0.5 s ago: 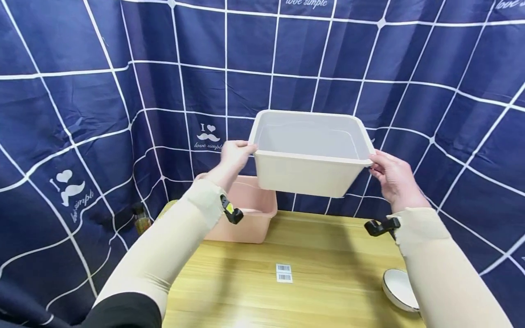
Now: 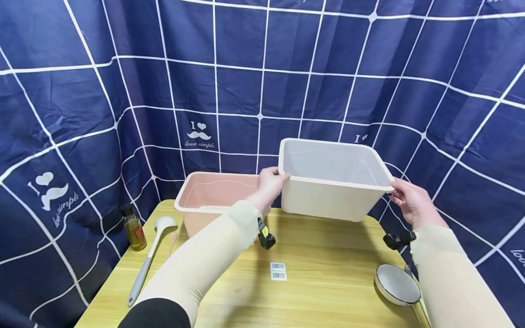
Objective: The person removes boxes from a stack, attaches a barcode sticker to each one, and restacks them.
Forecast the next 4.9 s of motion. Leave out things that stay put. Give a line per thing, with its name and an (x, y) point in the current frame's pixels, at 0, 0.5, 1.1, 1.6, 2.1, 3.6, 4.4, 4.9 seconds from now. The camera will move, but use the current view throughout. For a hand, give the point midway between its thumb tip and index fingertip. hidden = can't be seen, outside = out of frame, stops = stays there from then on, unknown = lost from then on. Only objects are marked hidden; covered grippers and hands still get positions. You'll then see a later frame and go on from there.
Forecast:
white plastic bin: (332, 179) (332, 205) (327, 215) stops
left hand: (295, 173) (302, 201) (298, 212) (292, 211) (272, 247) (274, 269) stops

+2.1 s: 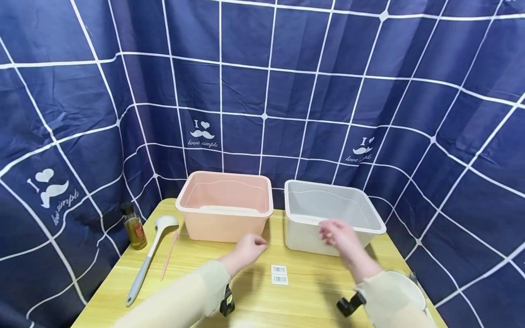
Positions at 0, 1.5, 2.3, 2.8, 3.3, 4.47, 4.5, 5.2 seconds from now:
barcode sticker: (279, 270) (274, 263) (270, 271) (272, 268) (278, 261) (275, 261) (274, 260) (261, 258)
barcode sticker: (280, 280) (274, 274) (270, 278) (271, 278) (270, 276) (263, 283) stops
pale blue sticker backing sheet: (280, 275) (274, 268) (270, 275) (271, 275) (270, 270) (262, 277) stops
left hand: (275, 250) (276, 273) (277, 273) (275, 274) (271, 274) (275, 264) (276, 263) (266, 265)
right hand: (328, 228) (289, 266) (277, 271) (282, 269) (290, 263) (288, 261) (287, 261) (269, 269)

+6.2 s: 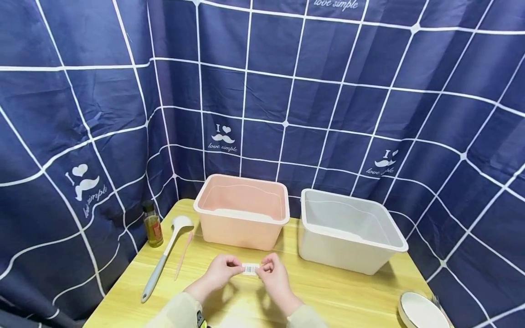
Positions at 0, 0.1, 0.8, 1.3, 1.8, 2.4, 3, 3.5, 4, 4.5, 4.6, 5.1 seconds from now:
barcode sticker: (251, 269) (249, 266) (239, 242) (239, 234) stops
left hand: (251, 273) (249, 271) (241, 245) (242, 236) (242, 235) (242, 238) (245, 244) (262, 261) (280, 286) (282, 286) stops
right hand: (266, 270) (263, 268) (248, 252) (248, 245) (248, 245) (248, 244) (249, 248) (277, 257) (300, 291) (298, 291) (297, 290) (298, 285)

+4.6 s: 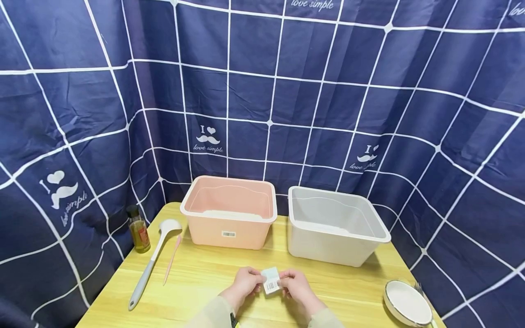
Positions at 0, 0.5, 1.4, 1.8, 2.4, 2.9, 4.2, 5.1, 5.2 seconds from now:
barcode sticker: (272, 286) (273, 285) (267, 278) (267, 282) (271, 278) (276, 277) stops
pale blue sticker backing sheet: (271, 280) (271, 278) (265, 271) (265, 273) (265, 271) (263, 270) (267, 281) stops
right hand: (286, 286) (287, 281) (273, 281) (276, 282) (282, 280) (288, 279) (293, 279) (285, 279) (287, 278)

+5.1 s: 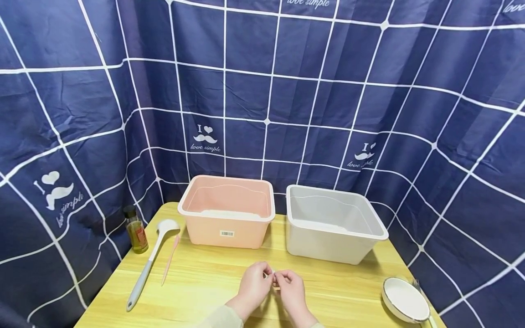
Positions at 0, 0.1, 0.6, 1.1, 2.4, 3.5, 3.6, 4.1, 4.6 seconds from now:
barcode sticker: (273, 277) (273, 277) (279, 276) (294, 273) (334, 245) stops
left hand: (280, 280) (278, 278) (279, 278) (294, 275) (335, 256) stops
right hand: (283, 278) (285, 277) (292, 279) (306, 282) (338, 257) (342, 254) stops

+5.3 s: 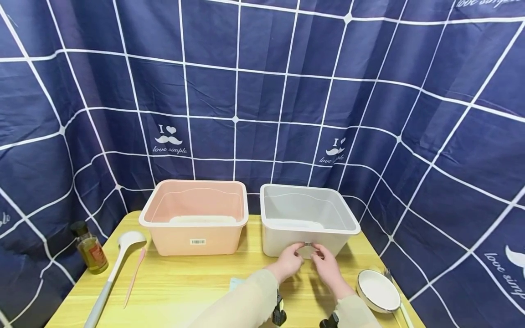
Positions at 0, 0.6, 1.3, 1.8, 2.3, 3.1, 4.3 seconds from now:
white plastic bin: (308, 220) (308, 220) (308, 223) (318, 221) (306, 174) (197, 177) (193, 196)
left hand: (311, 255) (289, 254) (273, 221) (279, 220) (249, 187) (140, 179) (143, 205)
right hand: (320, 252) (343, 254) (361, 229) (383, 228) (383, 184) (260, 186) (249, 210)

